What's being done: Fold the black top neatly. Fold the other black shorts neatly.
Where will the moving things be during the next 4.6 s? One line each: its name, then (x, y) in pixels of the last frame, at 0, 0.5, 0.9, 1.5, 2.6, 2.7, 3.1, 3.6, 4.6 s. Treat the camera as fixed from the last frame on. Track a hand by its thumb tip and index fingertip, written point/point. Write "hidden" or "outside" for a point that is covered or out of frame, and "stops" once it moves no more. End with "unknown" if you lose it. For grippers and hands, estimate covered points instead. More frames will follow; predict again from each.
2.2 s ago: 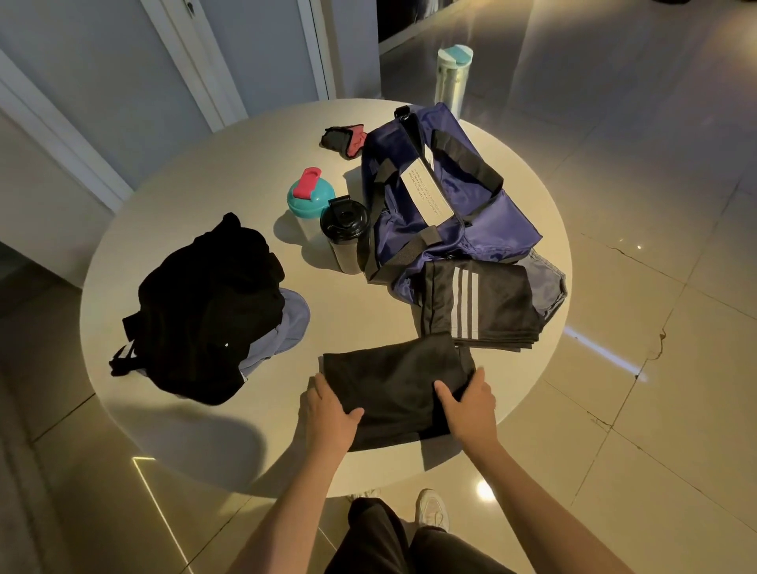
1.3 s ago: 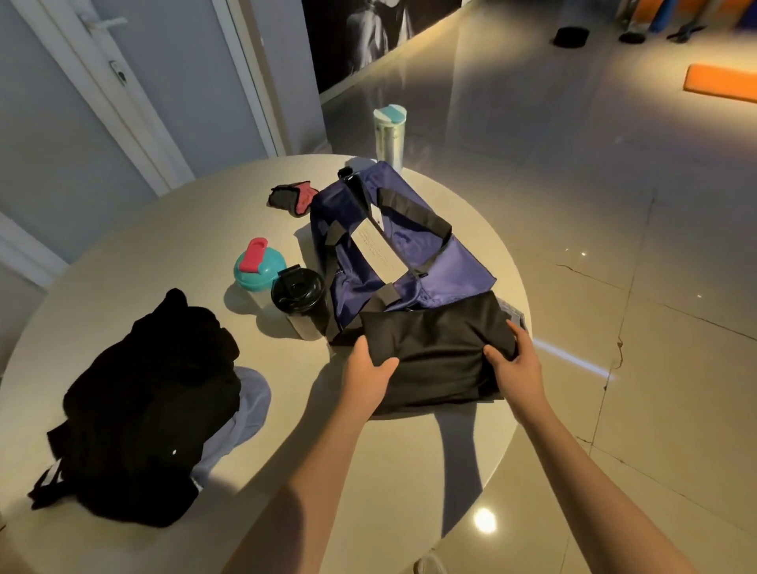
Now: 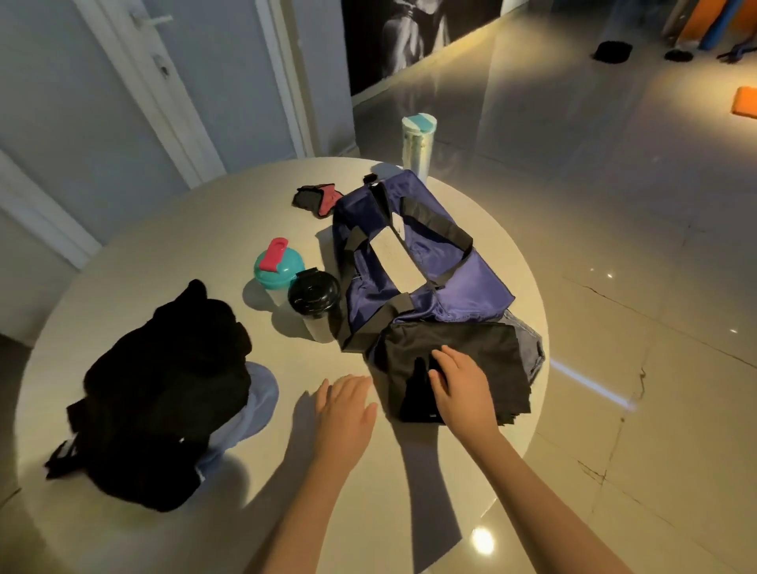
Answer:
black shorts with white stripes: (151, 420) (151, 420) (137, 395) (95, 401) (271, 453) (280, 445) (287, 449) (271, 473) (282, 487)
left hand: (371, 401)/(370, 379) (192, 433)/(157, 400) (141, 400)/(113, 377) (45, 326)/(71, 329) (226, 410)/(228, 388) (259, 445)/(259, 416) (258, 480)/(256, 464) (291, 439)/(288, 397) (229, 452)/(210, 402)
right hand: (431, 367)/(433, 347) (230, 403)/(229, 368) (189, 400)/(195, 370) (121, 360)/(143, 300) (299, 392)/(295, 382) (304, 417)/(307, 397) (354, 446)/(361, 396) (337, 424)/(334, 443) (305, 416)/(300, 377)

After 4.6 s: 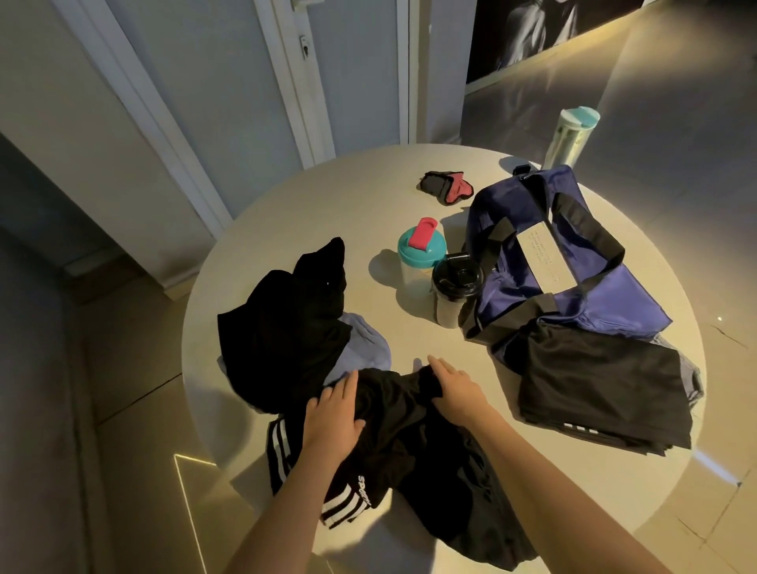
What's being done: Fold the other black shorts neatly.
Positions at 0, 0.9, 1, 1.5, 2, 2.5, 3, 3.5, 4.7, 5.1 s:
black shorts with white stripes: (408, 456) (467, 452) (471, 451) (483, 436) (480, 421) (478, 414) (467, 417) (462, 421) (467, 418) (477, 421)
left hand: (362, 410)/(350, 361) (401, 396)/(393, 384) (396, 395)/(386, 362) (414, 351)/(410, 359) (406, 307)/(388, 323) (411, 340)/(411, 334) (405, 411)/(401, 361) (407, 516)/(392, 444) (382, 511)/(385, 516) (402, 478)/(385, 478)
right hand: (432, 394)/(428, 355) (538, 359)/(543, 348) (546, 360)/(550, 347) (593, 355)/(588, 360) (611, 341)/(607, 346) (576, 350)/(601, 327) (557, 390)/(567, 365) (529, 478)/(537, 439) (574, 491)/(579, 494) (587, 489)/(588, 464)

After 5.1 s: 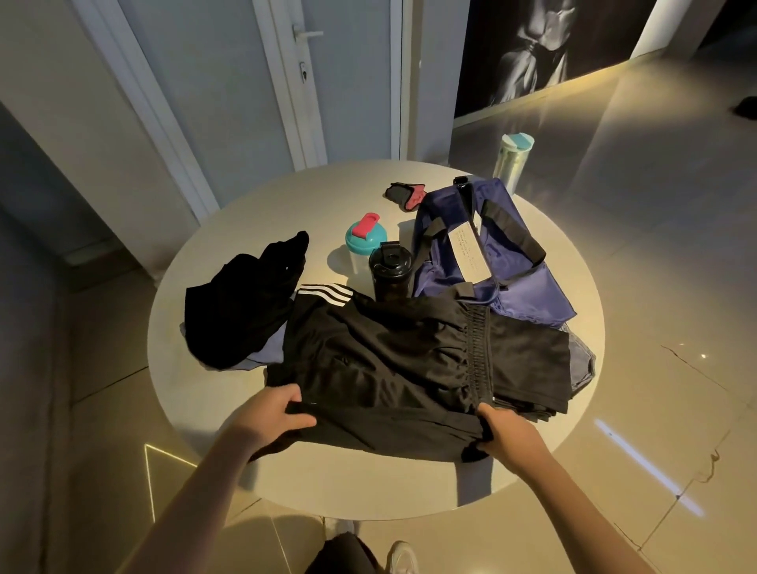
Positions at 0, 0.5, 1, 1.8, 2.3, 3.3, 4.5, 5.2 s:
black shorts with white stripes: (384, 376) (374, 354) (377, 338) (380, 340) (381, 353) (378, 416) (372, 393) (383, 386)
left hand: (313, 417)/(297, 415) (299, 323)/(298, 324) (321, 277)/(316, 284) (332, 287)/(330, 288) (300, 305)/(304, 305) (261, 396)/(267, 384) (306, 334)/(305, 326) (328, 361)/(334, 343)
right hand: (472, 440)/(478, 420) (466, 338)/(472, 330) (466, 306)/(470, 304) (448, 309)/(473, 319) (469, 327)/(495, 339) (496, 387)/(514, 389) (475, 344)/(480, 342) (417, 390)/(425, 377)

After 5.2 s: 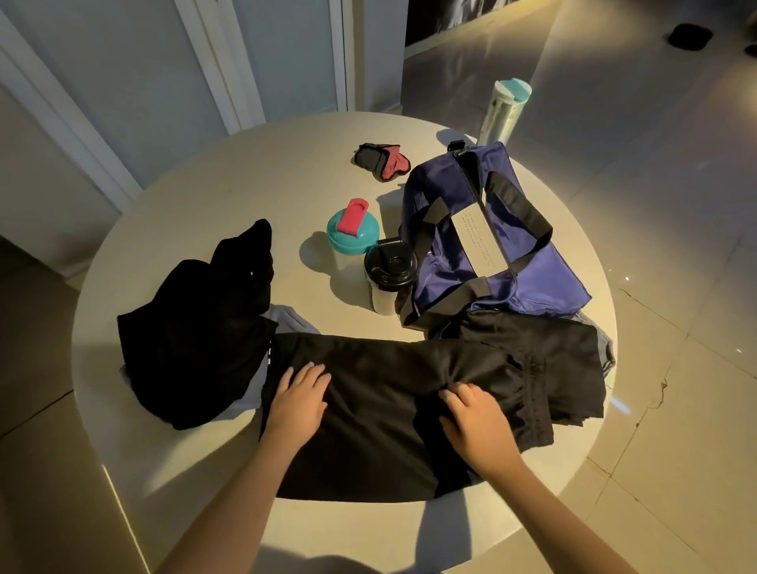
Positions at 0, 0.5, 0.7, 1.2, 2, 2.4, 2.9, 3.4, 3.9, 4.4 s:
black shorts with white stripes: (400, 414) (390, 415) (391, 426) (396, 434) (400, 430) (405, 430) (404, 430) (406, 434) stops
left hand: (328, 391)/(330, 365) (314, 480)/(308, 471) (325, 527)/(310, 495) (298, 551)/(304, 525) (336, 546)/(323, 519) (311, 503)/(308, 506) (319, 506)/(322, 496) (310, 561)/(312, 540) outside/(303, 542) (302, 564)/(294, 559)
right hand: (443, 417)/(448, 398) (416, 481)/(418, 465) (430, 472)/(428, 473) (439, 545)/(425, 515) (390, 485)/(399, 465) (390, 495)/(393, 478) (397, 484)/(393, 474) (389, 528)/(384, 530) (397, 558)/(395, 547) (384, 505)/(384, 499)

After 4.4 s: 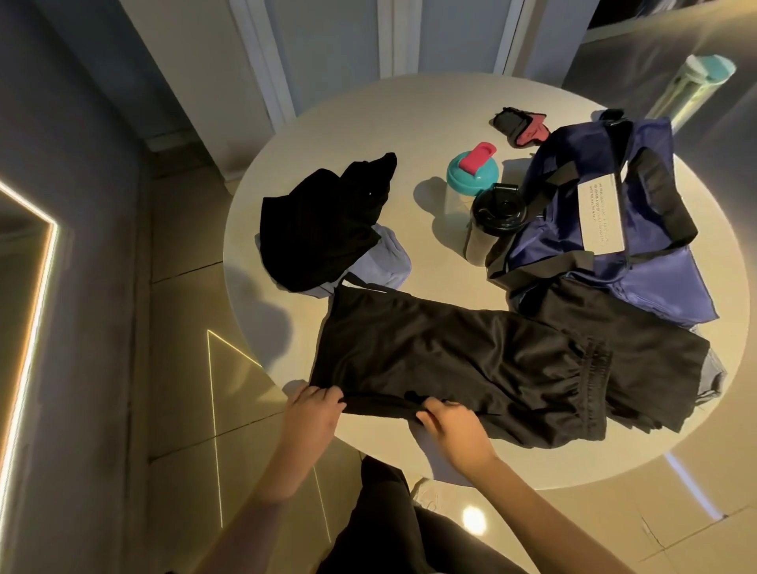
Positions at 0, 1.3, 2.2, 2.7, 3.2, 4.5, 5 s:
black shorts with white stripes: (455, 365) (456, 364) (456, 361) (445, 357) (408, 349) (430, 360) (425, 354)
left hand: (339, 420)/(336, 412) (390, 381)/(382, 367) (423, 375)/(418, 339) (442, 391)/(424, 381) (398, 363)/(386, 365) (396, 294)/(391, 272) (427, 380)/(429, 341)
right hand: (419, 404)/(420, 405) (426, 421)/(426, 403) (571, 380)/(579, 384) (543, 349)/(559, 337) (459, 332)/(477, 314) (448, 388)/(470, 362) (460, 406)/(470, 380)

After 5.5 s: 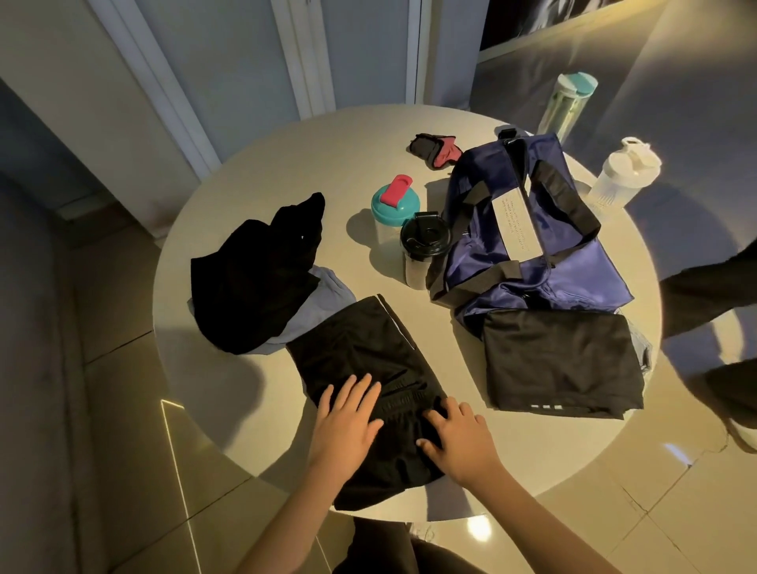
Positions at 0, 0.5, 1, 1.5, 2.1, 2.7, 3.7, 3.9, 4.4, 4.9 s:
black shorts with white stripes: (376, 400) (371, 397) (376, 404) (373, 396) (367, 366) (365, 356) (376, 362) (388, 345) (388, 382) (388, 382)
left hand: (373, 437)/(373, 395) (385, 486)/(374, 449) (349, 515)/(362, 466) (347, 460)/(356, 439) (321, 358)/(315, 360) (337, 346)/(316, 323) (340, 356)/(323, 341) (331, 384)/(339, 363) (365, 407)/(361, 394) (376, 393)/(369, 356)
right hand: (417, 436)/(422, 405) (417, 458)/(414, 423) (429, 486)/(416, 425) (438, 470)/(428, 442) (414, 345)/(420, 329) (382, 317)/(399, 299) (413, 356)/(408, 313) (432, 355)/(427, 334) (422, 399)/(432, 399) (413, 388)/(411, 361)

